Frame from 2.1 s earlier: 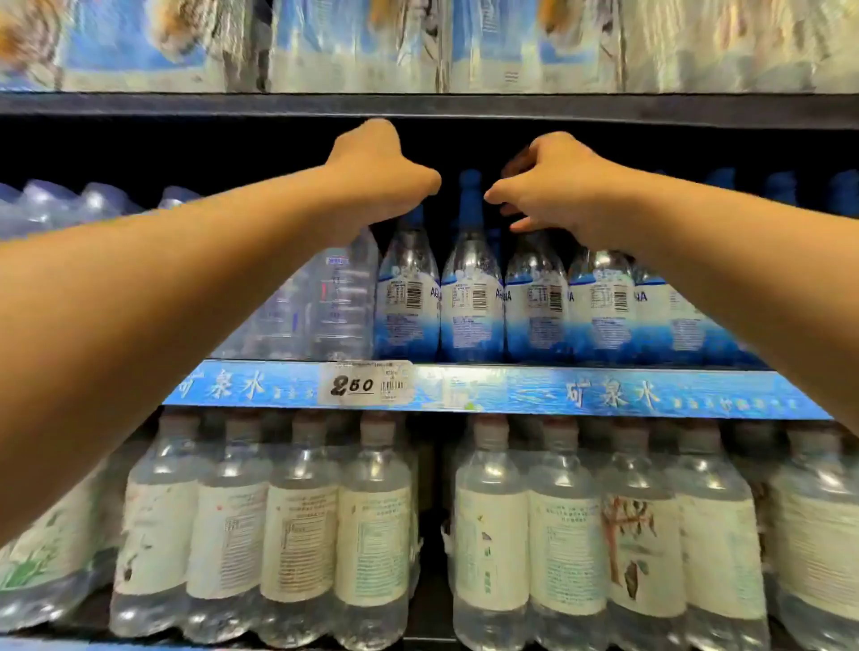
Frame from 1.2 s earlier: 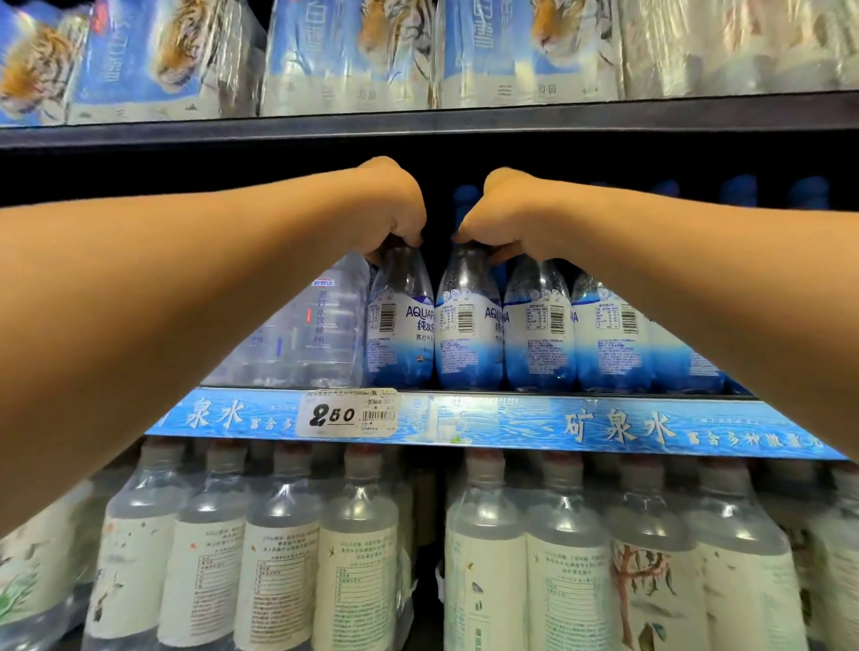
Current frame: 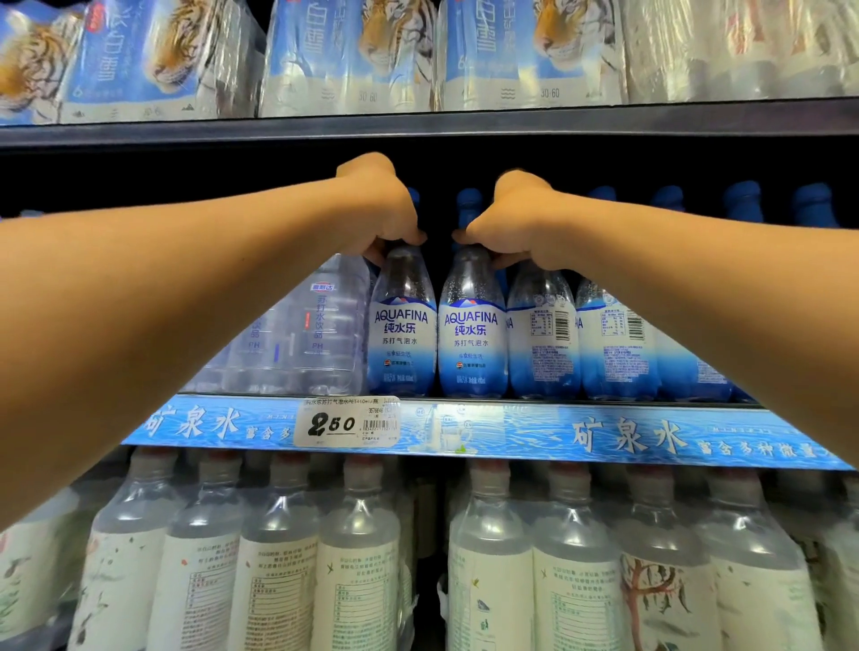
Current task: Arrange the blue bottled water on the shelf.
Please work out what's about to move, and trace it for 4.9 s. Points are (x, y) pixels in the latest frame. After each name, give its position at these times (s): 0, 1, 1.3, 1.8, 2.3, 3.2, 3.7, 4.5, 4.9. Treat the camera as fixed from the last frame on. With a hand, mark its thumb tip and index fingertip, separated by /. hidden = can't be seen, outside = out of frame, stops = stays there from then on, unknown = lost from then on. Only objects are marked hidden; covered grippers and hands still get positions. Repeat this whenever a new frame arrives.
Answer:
blue Aquafina bottle: (401, 315) (400, 316) (401, 317) (419, 343) stops
left hand: (425, 247)/(413, 221) (419, 244)/(414, 225) (422, 246)/(415, 224) (445, 213)/(417, 208) (533, 210)/(502, 209) (555, 250)/(534, 227) (580, 246)/(548, 232) (562, 248)/(537, 225) (563, 245)/(535, 223)
right hand: (448, 237)/(476, 227) (447, 241)/(469, 229) (445, 236)/(468, 232) (503, 194)/(526, 197) (620, 215)/(640, 214) (586, 246)/(622, 236) (594, 237)/(604, 231) (584, 246)/(609, 234) (583, 247)/(604, 235)

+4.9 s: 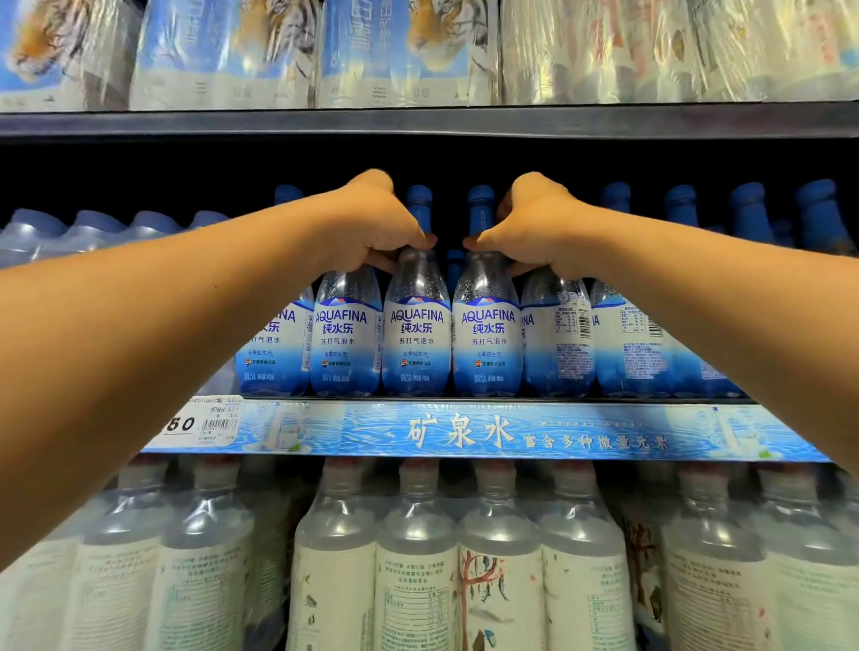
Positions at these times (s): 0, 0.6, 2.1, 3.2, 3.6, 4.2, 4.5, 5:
blue Aquafina bottle: (416, 315) (421, 339) stops
blue Aquafina bottle: (557, 317) (557, 317) (580, 315) (572, 318) (574, 318) (574, 318) (576, 318) (584, 318)
blue Aquafina bottle: (629, 321) (629, 321) (653, 315) (643, 317) (635, 318) (629, 318) (635, 318) (638, 317)
left hand: (439, 244)/(419, 221) (439, 217)/(412, 210) (574, 241)/(562, 223) (566, 255)/(546, 230) (581, 255)/(549, 232) (585, 260)/(541, 240) (585, 260)/(542, 241) (587, 244)/(544, 234)
right hand: (458, 246)/(486, 234) (502, 214)/(526, 196) (611, 235)/(641, 229) (592, 252)/(636, 237) (606, 245)/(616, 234) (613, 242)/(618, 232) (586, 249)/(616, 242) (603, 231)/(625, 230)

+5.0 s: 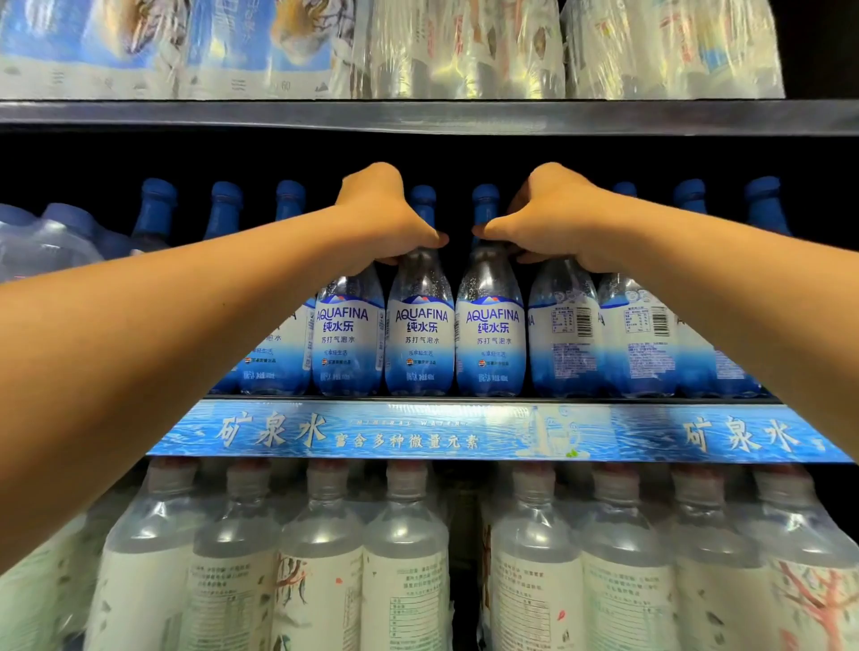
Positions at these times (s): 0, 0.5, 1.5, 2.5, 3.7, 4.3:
blue Aquafina bottle: (420, 315) (452, 251) stops
blue Aquafina bottle: (564, 318) (564, 318) (579, 319) (595, 316) (727, 336) (727, 336)
blue Aquafina bottle: (706, 352) (706, 352) (706, 352) (706, 352) (706, 352) (753, 314)
blue Aquafina bottle: (766, 211) (766, 211) (766, 211) (766, 211) (766, 211) (826, 311)
left hand: (454, 242)/(415, 231) (534, 196)/(506, 202) (573, 241)/(565, 222) (584, 254)/(562, 227) (664, 202)/(620, 198) (701, 232)/(693, 222)
right hand: (468, 229)/(498, 229) (599, 205)/(614, 190) (596, 232)/(645, 226) (601, 250)/(628, 241) (690, 213)/(724, 214) (722, 223)/(759, 205)

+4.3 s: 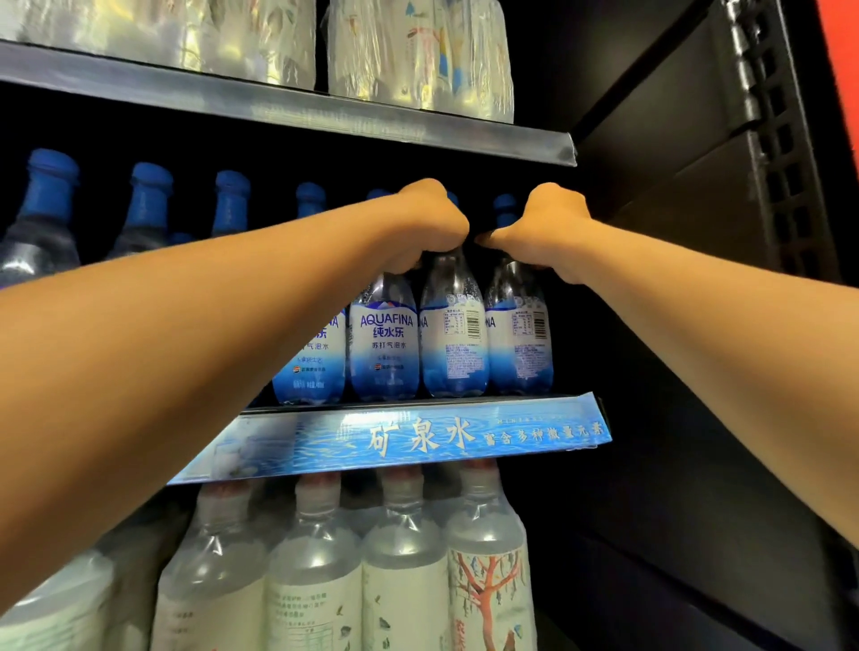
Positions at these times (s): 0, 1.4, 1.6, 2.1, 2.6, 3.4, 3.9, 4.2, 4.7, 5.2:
blue Aquafina bottle: (314, 352) (314, 352) (314, 352) (314, 352) (314, 352) (279, 324) (283, 322) (292, 321) stops
blue Aquafina bottle: (518, 318) (512, 320) (515, 321) (513, 321) (497, 347) stops
left hand: (451, 241)/(448, 231) (449, 250)/(438, 232) (451, 248)/(435, 233) (452, 253)/(438, 236) (387, 206)/(371, 197) (321, 244)/(306, 229) (323, 233)/(307, 222) (314, 237)/(305, 228) (321, 237)/(293, 239) (222, 280)/(217, 267)
right hand: (469, 234)/(506, 220) (474, 245)/(506, 231) (474, 245)/(511, 224) (472, 247)/(509, 222) (438, 211)/(472, 214) (369, 240)/(389, 230) (357, 243)/(389, 228) (352, 243)/(389, 228) (353, 245)/(393, 247) (300, 269)/(343, 258)

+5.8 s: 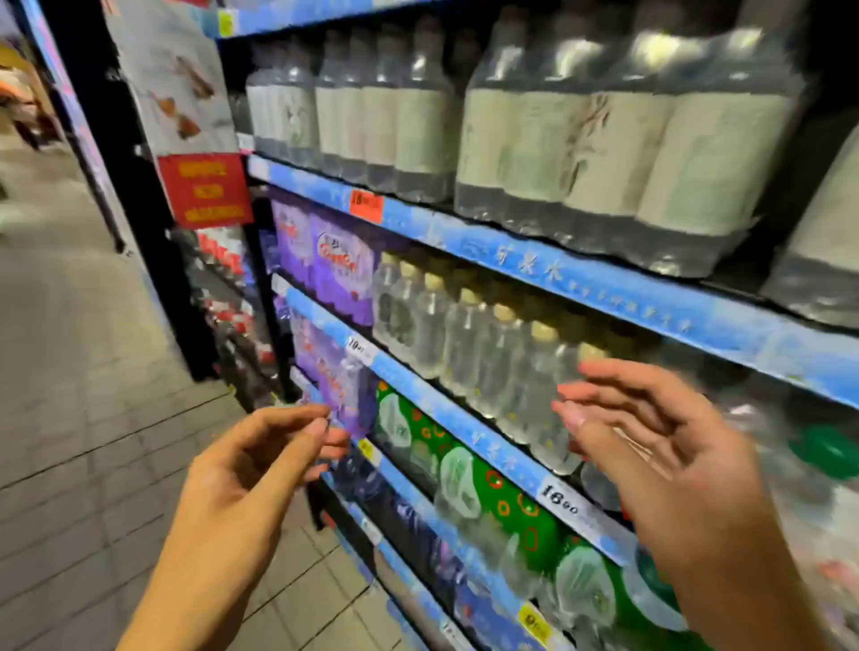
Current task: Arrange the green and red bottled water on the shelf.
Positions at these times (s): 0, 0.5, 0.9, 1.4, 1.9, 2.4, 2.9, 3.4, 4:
left hand: (317, 436)/(333, 416) outside outside outside outside outside outside (20, 280)/(31, 281) (10, 247)/(19, 249)
right hand: (580, 429)/(578, 379) outside outside (111, 638)/(117, 611) (107, 441)/(105, 429) (74, 366)/(75, 357) (103, 321)/(107, 316) (135, 265)/(137, 261) (102, 239)/(104, 234)

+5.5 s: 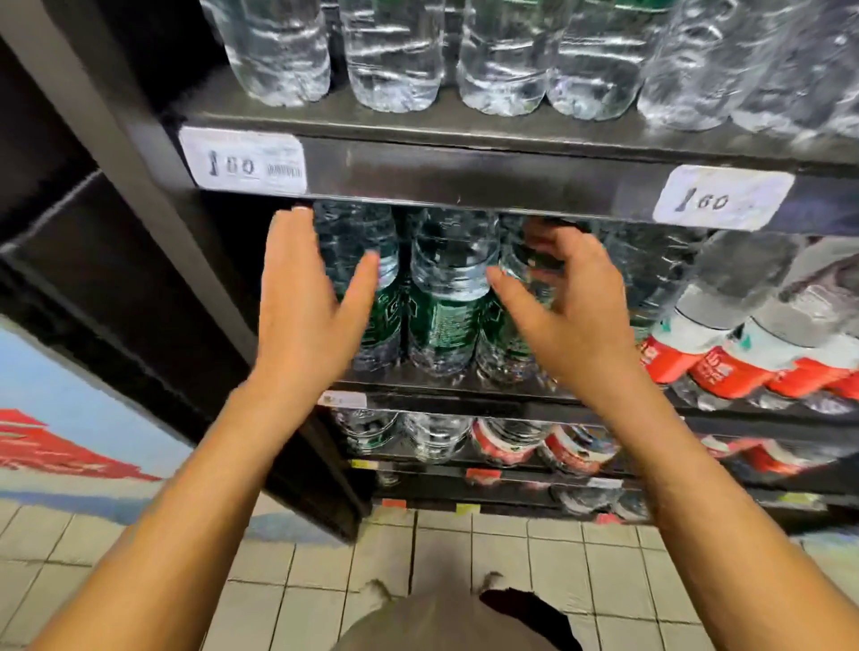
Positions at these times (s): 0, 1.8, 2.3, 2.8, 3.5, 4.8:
large green-label water bottle: (510, 326) (510, 326) (510, 326) (510, 326) (510, 326) (536, 315)
large green-label water bottle: (642, 289) (642, 289) (642, 289) (642, 289) (642, 289) (619, 319)
left hand: (367, 252)/(328, 236) (370, 213)/(332, 184) (377, 210)/(322, 170) (369, 210)/(319, 169) (359, 230)/(327, 238) (619, 226)/(589, 188)

